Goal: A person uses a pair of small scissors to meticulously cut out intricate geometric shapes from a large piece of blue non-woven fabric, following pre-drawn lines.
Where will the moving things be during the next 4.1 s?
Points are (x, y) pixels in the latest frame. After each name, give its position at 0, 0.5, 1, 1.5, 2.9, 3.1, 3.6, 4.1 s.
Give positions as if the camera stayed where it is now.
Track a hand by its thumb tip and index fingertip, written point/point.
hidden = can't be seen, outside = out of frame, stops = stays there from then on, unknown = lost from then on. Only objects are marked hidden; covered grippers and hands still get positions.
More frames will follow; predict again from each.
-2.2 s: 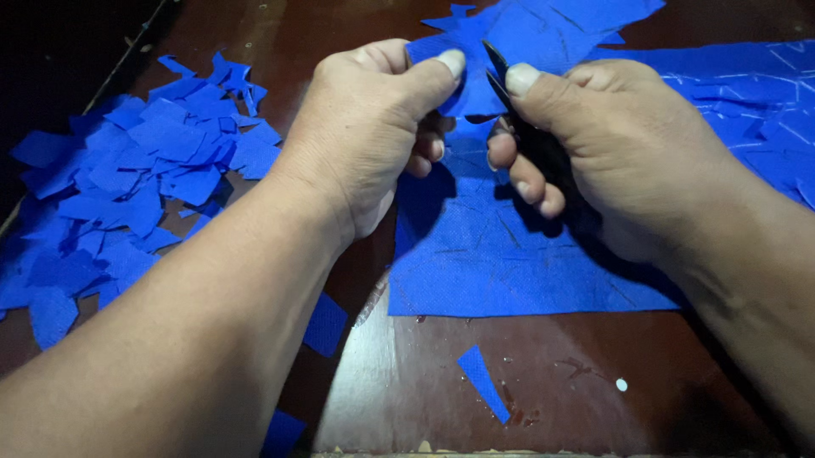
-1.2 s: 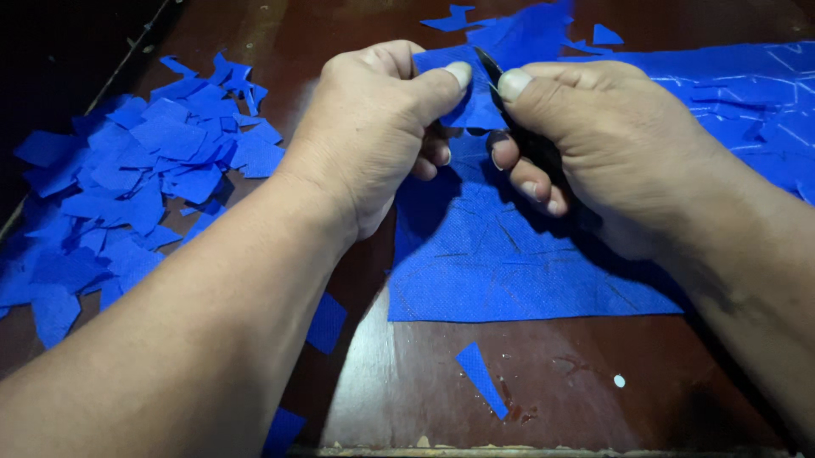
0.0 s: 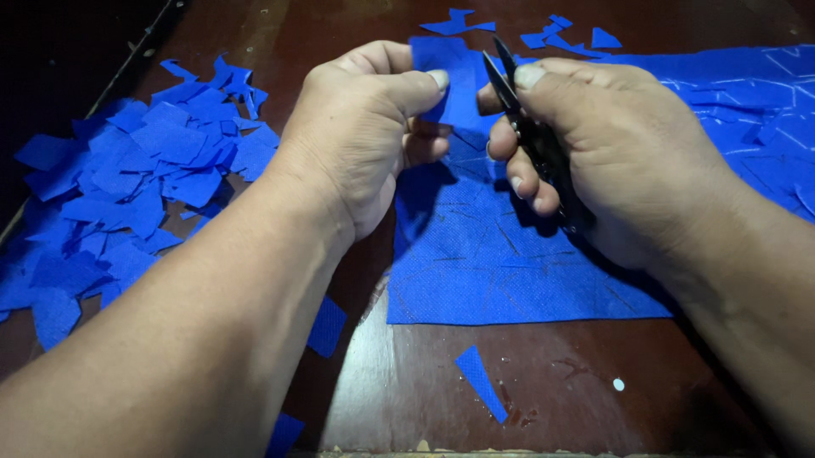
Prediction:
small black scissors: (532, 135) (527, 143) (564, 120) (560, 124) (521, 142) (522, 142) (523, 142) (527, 137)
small blue fabric piece: (448, 79) (442, 70) (490, 107) (462, 84) (444, 58) (446, 57) (458, 64) (457, 66)
left hand: (451, 82)/(437, 77) (440, 82)/(438, 44) (496, 127)/(492, 94) (488, 95)/(472, 98) (457, 64)/(428, 73) (457, 61)/(434, 74) (470, 68)/(437, 87) (475, 75)/(442, 95)
right hand: (516, 70)/(484, 102) (501, 83)/(470, 118) (506, 98)/(518, 71) (501, 90)/(522, 96) (483, 80)/(473, 119) (482, 79)/(474, 116) (483, 76)/(496, 119) (493, 73)/(496, 108)

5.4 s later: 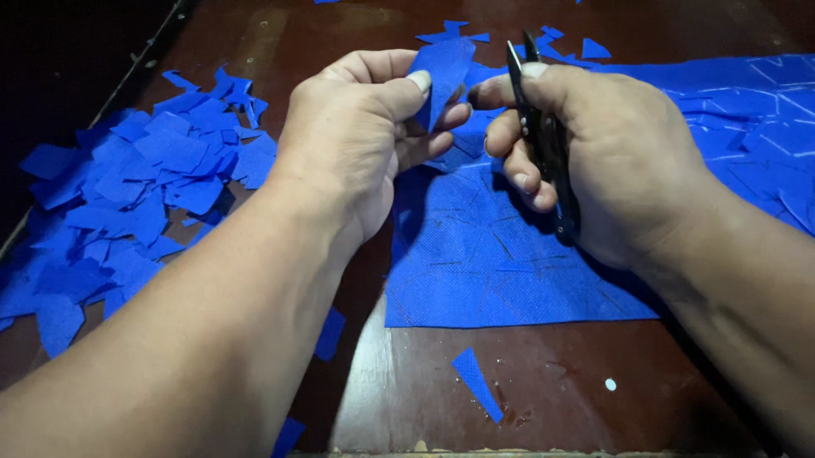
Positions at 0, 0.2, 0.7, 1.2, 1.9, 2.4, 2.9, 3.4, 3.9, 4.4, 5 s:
small black scissors: (544, 134) (532, 139) (516, 147) (515, 150) (540, 137) (518, 146) (525, 138) (529, 140) (531, 144) (522, 162) (520, 163)
small blue fabric piece: (441, 74) (430, 58) (420, 52) (418, 49) (456, 99) (457, 76) (470, 75) (482, 87) (441, 88) (431, 78) (433, 81)
left hand: (432, 82)/(421, 61) (421, 79)/(401, 62) (423, 60)/(398, 64) (425, 57)/(396, 70) (457, 90)/(441, 83) (451, 74)/(427, 79) (460, 75)/(440, 101) (479, 78)/(452, 107) (430, 71)/(428, 70) (439, 80)/(422, 70) (448, 84)/(425, 81)
right hand: (509, 81)/(477, 96) (512, 86)/(479, 85) (499, 92)/(463, 108) (498, 95)/(469, 118) (514, 71)/(495, 85) (503, 88)/(488, 145) (512, 77)/(498, 132) (510, 78)/(507, 115) (511, 85)/(478, 106) (498, 112)/(472, 135) (489, 110)/(469, 135)

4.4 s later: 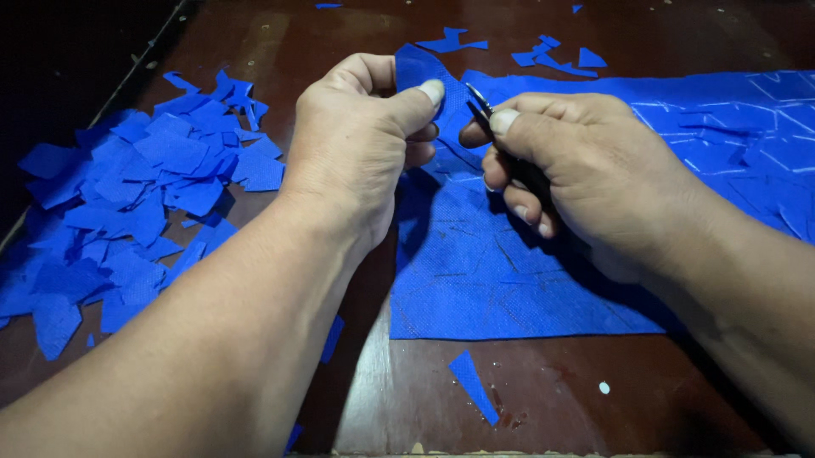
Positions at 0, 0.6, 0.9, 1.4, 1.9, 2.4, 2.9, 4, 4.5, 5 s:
small black scissors: (520, 168) (518, 169) (523, 168) (523, 168) (545, 147) (536, 160) (519, 170) (510, 174) stops
small blue fabric piece: (430, 84) (433, 87) (432, 87) (429, 87) (488, 131) (456, 85) (449, 69) (461, 77) stops
left hand: (439, 86)/(422, 77) (448, 90)/(425, 87) (444, 94)/(422, 84) (437, 92)/(421, 84) (482, 164)/(486, 111) (440, 84)/(437, 82) (438, 79)/(421, 80) (449, 85)/(434, 88) (449, 83)/(434, 89) (448, 94)/(442, 79)
right hand: (496, 118)/(471, 141) (488, 117)/(468, 141) (497, 118)/(468, 138) (494, 105)/(471, 135) (496, 132)/(506, 109) (513, 100)/(468, 109) (489, 118)/(452, 131) (475, 126)/(478, 150) (478, 127)/(468, 146) (468, 122)/(488, 154)

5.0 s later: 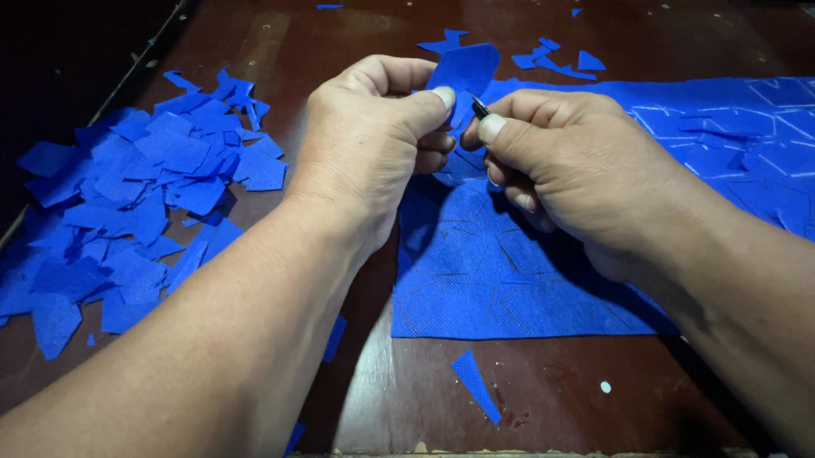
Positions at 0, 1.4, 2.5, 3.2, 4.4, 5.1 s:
small black scissors: (512, 176) (541, 158) (518, 167) stops
small blue fabric piece: (462, 79) (445, 87) (462, 98) (471, 98) (462, 103) (473, 106)
left hand: (451, 94)/(445, 78) (448, 93)/(430, 89) (465, 93)/(456, 95) (483, 98)/(469, 106) (461, 91)/(441, 93) (473, 109)/(453, 104)
right hand: (470, 121)/(491, 153) (533, 90)/(508, 99) (486, 110)/(493, 146) (485, 109)/(488, 135) (488, 116)/(497, 150) (486, 115)/(498, 151)

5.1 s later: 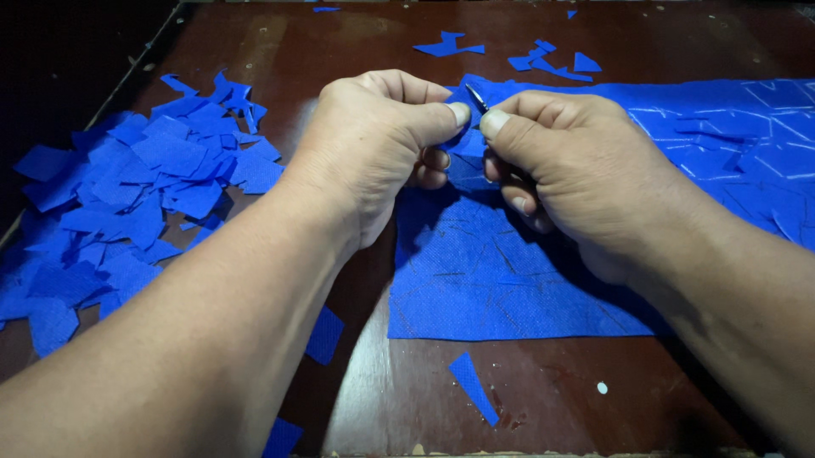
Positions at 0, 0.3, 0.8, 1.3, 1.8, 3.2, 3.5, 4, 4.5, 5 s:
small black scissors: (513, 169) (514, 171) (530, 139) (546, 151) (525, 165) (545, 162) (557, 160) (590, 112) (585, 128) (580, 128)
small blue fabric piece: (469, 108) (468, 115) (476, 158) (467, 109) (458, 106) (339, 105) (311, 121) (265, 147) stops
larger blue fabric piece with dark drawn lines: hidden hidden hidden hidden hidden (477, 113) (477, 113) (469, 89) (514, 85) (508, 110)
left hand: (468, 111)/(449, 106) (471, 119)/(454, 109) (470, 161)/(472, 80) (453, 92)/(450, 94) (448, 86)/(442, 89) (303, 114)/(323, 71) (279, 127)/(269, 78) (480, 129)/(426, 102) (479, 139)/(484, 86) (488, 130)/(475, 134)
right hand: (481, 117)/(494, 153) (482, 121)/(492, 151) (481, 138)/(485, 118) (544, 66)/(494, 114) (506, 121)/(489, 153) (536, 95)/(493, 117) (546, 100)/(506, 108) (607, 35)/(527, 54) (532, 87)/(544, 71) (534, 110)/(553, 92)

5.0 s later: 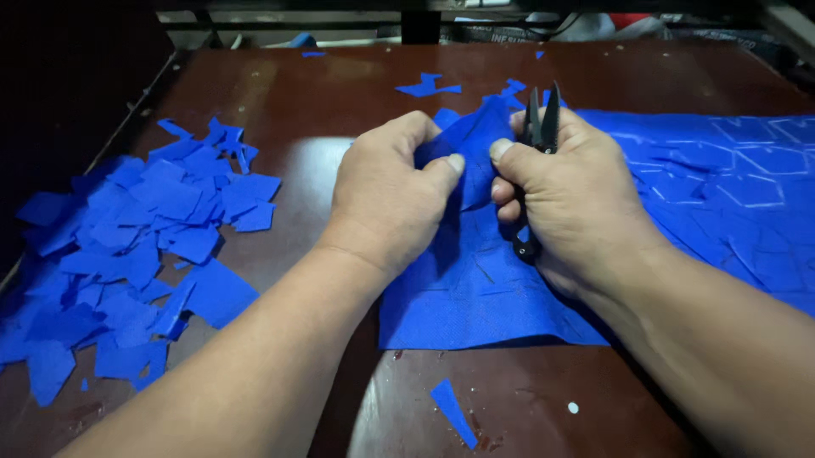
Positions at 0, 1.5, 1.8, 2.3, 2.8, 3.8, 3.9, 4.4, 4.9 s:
small black scissors: (536, 159) (506, 177) (498, 183) (507, 176) (502, 179) (489, 180) stops
larger blue fabric piece with dark drawn lines: (469, 146) (408, 82) (397, 80) (411, 85) (386, 93) (407, 105) (405, 105) (405, 107) (414, 110)
left hand: (454, 163)/(443, 166) (400, 113)/(385, 114) (402, 121)/(382, 113) (428, 128)/(403, 117) (418, 123)/(389, 115) (440, 135)/(418, 122) (440, 137)/(418, 122) (438, 140)/(416, 121) (450, 145)/(432, 127)
right hand: (494, 144)/(509, 127) (494, 112)/(458, 122) (481, 135)/(452, 135) (495, 125)/(465, 136) (495, 113)/(473, 127) (472, 129)/(469, 168) (469, 129)/(471, 166) (467, 132)/(469, 167) (470, 128)/(472, 161)

